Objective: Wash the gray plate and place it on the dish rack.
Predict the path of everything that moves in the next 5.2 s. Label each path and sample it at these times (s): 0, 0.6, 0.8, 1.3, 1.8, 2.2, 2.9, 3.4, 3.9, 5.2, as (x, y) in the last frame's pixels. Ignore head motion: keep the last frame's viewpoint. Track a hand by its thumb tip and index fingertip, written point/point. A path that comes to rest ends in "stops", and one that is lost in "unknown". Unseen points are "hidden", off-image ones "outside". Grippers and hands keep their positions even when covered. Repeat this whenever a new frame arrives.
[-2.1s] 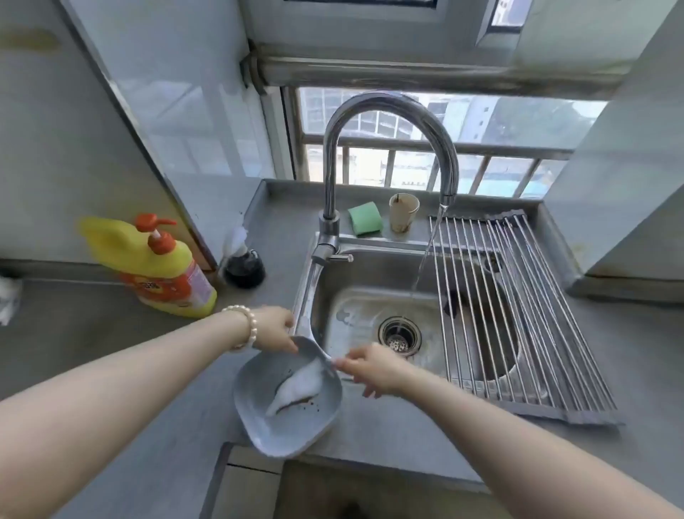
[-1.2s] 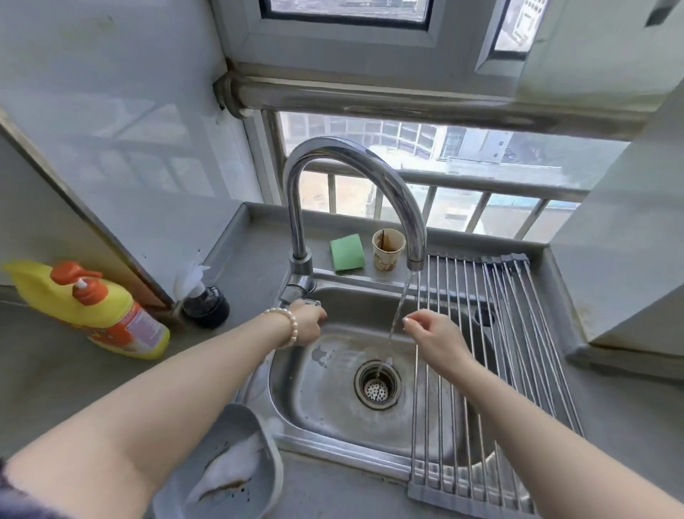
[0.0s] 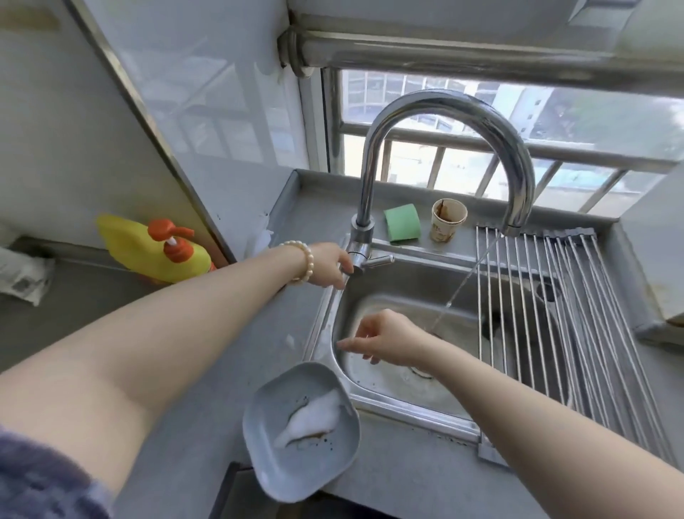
gray square plate: (301, 431) (304, 431) (316, 405) (419, 323) (448, 310) (450, 300) (441, 283) (435, 275) (457, 302) (454, 300)
left hand: (342, 284)/(352, 270) (324, 295)/(335, 286) (315, 300)/(322, 293) (394, 272)/(405, 289) (410, 279)/(427, 287) (412, 277)/(428, 278) (401, 244)/(411, 259) (416, 295)/(410, 262) (421, 272)/(432, 272) (421, 247)/(430, 287)
right hand: (336, 345)/(360, 350) (346, 388)/(355, 395) (359, 359)/(367, 380) (456, 314)/(462, 289) (439, 341)/(450, 295) (420, 314)/(441, 276) (427, 341)/(427, 341) (438, 340)/(427, 337) (408, 381)/(416, 300) (473, 354)/(469, 322)

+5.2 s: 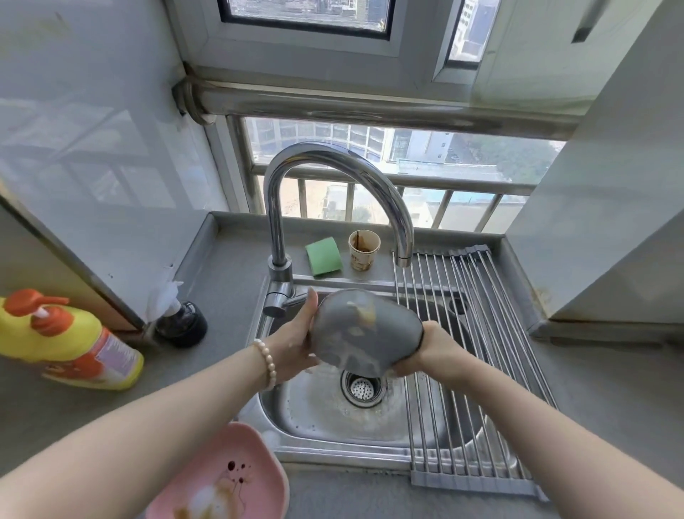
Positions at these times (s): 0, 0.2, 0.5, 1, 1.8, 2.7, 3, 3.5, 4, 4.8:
gray square plate: (366, 332) (375, 326) (366, 348) (387, 344) (369, 336) (377, 334) (354, 337) (364, 345) (367, 334) (370, 335)
left hand: (328, 285)/(347, 321) (348, 307)/(359, 327) (371, 341)/(374, 335) (349, 330)/(362, 324) (342, 288)/(367, 327) (334, 302)/(352, 297) (324, 308)/(336, 310) (330, 305)/(324, 290) (326, 302)/(308, 314) (347, 324)/(350, 328)
right hand: (390, 383)/(383, 351) (399, 352)/(387, 316) (377, 301)/(370, 286) (337, 305)/(336, 286) (382, 284)/(384, 330) (322, 368)/(320, 309) (364, 368)/(373, 381) (404, 343)/(392, 341) (399, 333)/(392, 330) (412, 301)/(410, 319)

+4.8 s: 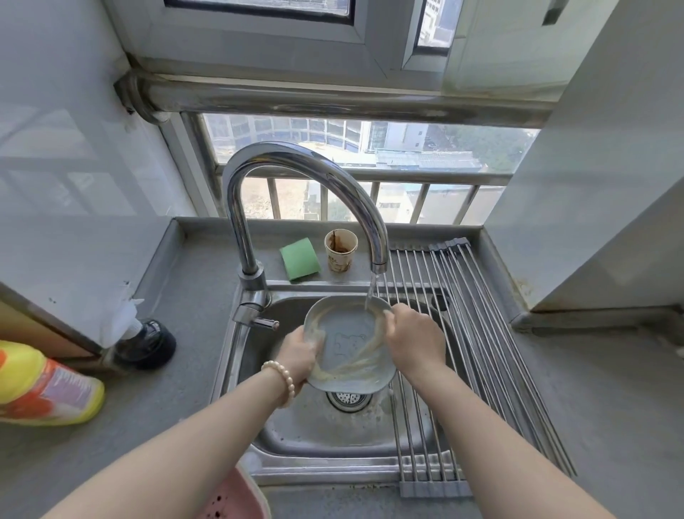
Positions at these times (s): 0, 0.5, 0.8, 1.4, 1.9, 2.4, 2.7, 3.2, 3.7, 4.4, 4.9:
gray square plate: (349, 344) (352, 346) (348, 349) (353, 351) (346, 348) (355, 348) (355, 340) (346, 334) (356, 329) (342, 340) (355, 329)
left hand: (325, 332)/(329, 337) (317, 359)/(325, 317) (317, 329)/(326, 315) (310, 327)/(323, 330) (309, 332)/(323, 337) (292, 332)/(279, 308) (282, 337)/(263, 310) (316, 316)/(336, 333) (317, 324)/(331, 316) (318, 317)/(331, 341) (354, 321)/(339, 321)
right hand: (391, 305)/(390, 323) (393, 296)/(385, 286) (359, 343)/(363, 348) (306, 415)/(305, 368) (338, 390)/(333, 352) (361, 373)/(344, 358) (364, 366)/(345, 346) (371, 397)/(351, 365) (322, 328)/(338, 298) (351, 323)/(375, 344) (386, 293)/(371, 311)

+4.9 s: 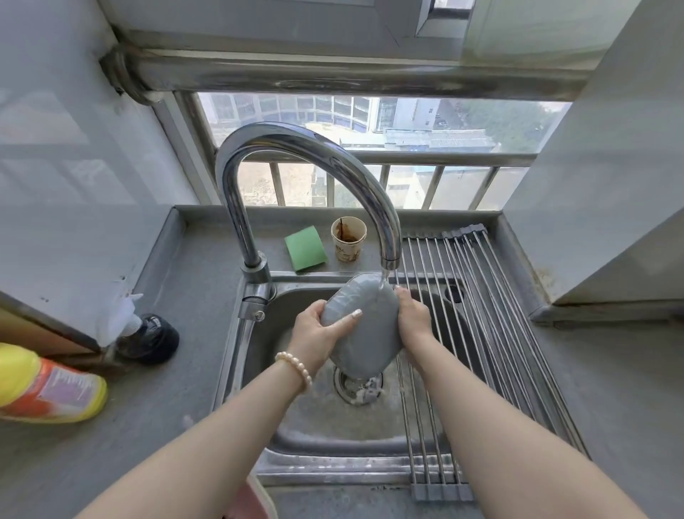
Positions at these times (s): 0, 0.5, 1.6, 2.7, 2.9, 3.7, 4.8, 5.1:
gray square plate: (363, 325) (355, 346) (360, 327) (361, 310) (354, 301) (369, 311) (342, 330) (350, 325)
left hand: (362, 318)/(346, 318) (339, 289)/(338, 329) (368, 286)/(354, 296) (371, 301)/(348, 278) (351, 267)/(382, 318) (312, 298)/(344, 293) (332, 331)/(326, 327) (331, 310)/(328, 296)
right hand: (396, 286)/(380, 306) (360, 287)/(356, 309) (390, 284)/(387, 286) (404, 292)/(378, 306) (348, 295)/(347, 339) (324, 324)/(328, 287) (378, 306)/(377, 313) (363, 340)/(371, 329)

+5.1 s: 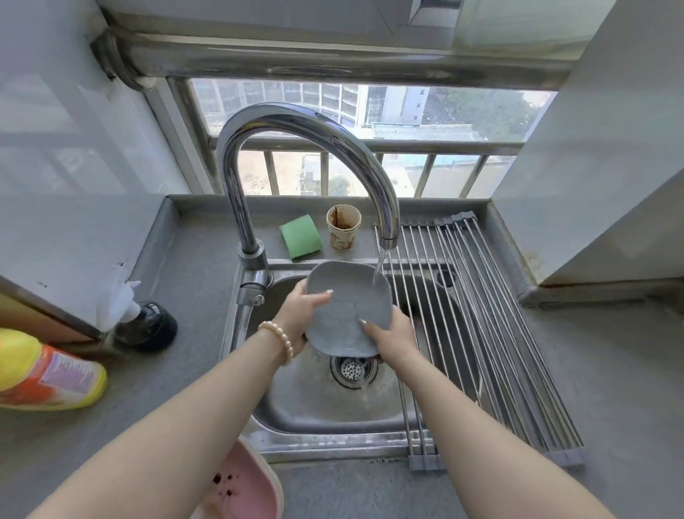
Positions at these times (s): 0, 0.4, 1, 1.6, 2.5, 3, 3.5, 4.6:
gray square plate: (348, 308) (334, 314) (340, 316) (364, 300) (338, 305) (364, 300) (351, 316) (370, 298)
left hand: (330, 293)/(327, 280) (310, 312)/(311, 332) (313, 290)/(313, 276) (313, 294)/(331, 286) (291, 277)/(303, 288) (327, 264)/(332, 297) (317, 308)/(325, 314) (333, 283)/(357, 288)
right hand: (361, 323)/(369, 312) (366, 284)/(360, 295) (356, 321)/(386, 288) (315, 313)/(313, 283) (355, 326)/(356, 332) (398, 291)/(384, 294) (384, 327)/(377, 315) (344, 283)/(376, 263)

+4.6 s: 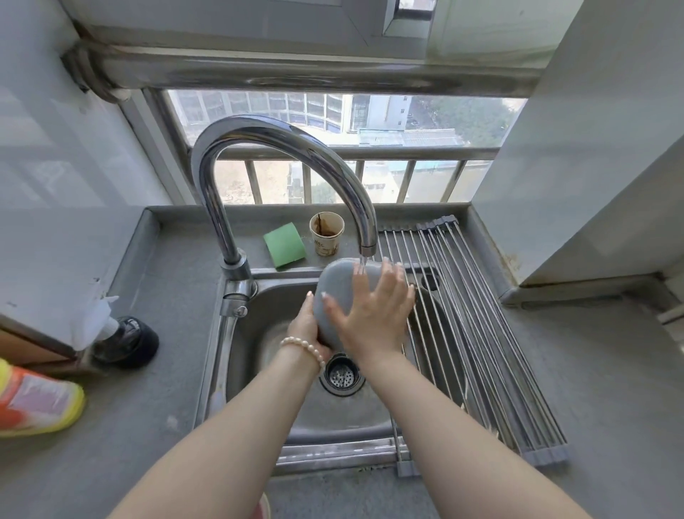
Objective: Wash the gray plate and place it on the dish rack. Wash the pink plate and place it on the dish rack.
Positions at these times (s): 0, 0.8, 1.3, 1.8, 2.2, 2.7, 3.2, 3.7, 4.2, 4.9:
gray square plate: (354, 305) (354, 310) (350, 328) (408, 329) (401, 316) (412, 289) (414, 294) stops
pink square plate: (261, 510) (261, 510) (261, 510) (261, 510) (261, 510) (261, 510) (261, 510) (261, 510) outside (263, 426)
left hand: (317, 290)/(341, 295) (310, 305)/(325, 310) (315, 303)/(326, 311) (392, 302)/(401, 305) (371, 323)/(379, 323) (390, 348)/(384, 340) (383, 361)/(383, 353) (314, 359)/(317, 357) (275, 350)/(281, 347) (269, 318)/(272, 332)
right hand: (326, 291)/(359, 270) (395, 288)/(381, 303) (338, 319)/(384, 305) (382, 344)/(421, 292) (372, 333)/(397, 284) (382, 309)/(427, 261) (384, 310)/(424, 270) (338, 355)/(353, 360) (223, 494)/(244, 447) (320, 368)/(330, 386)

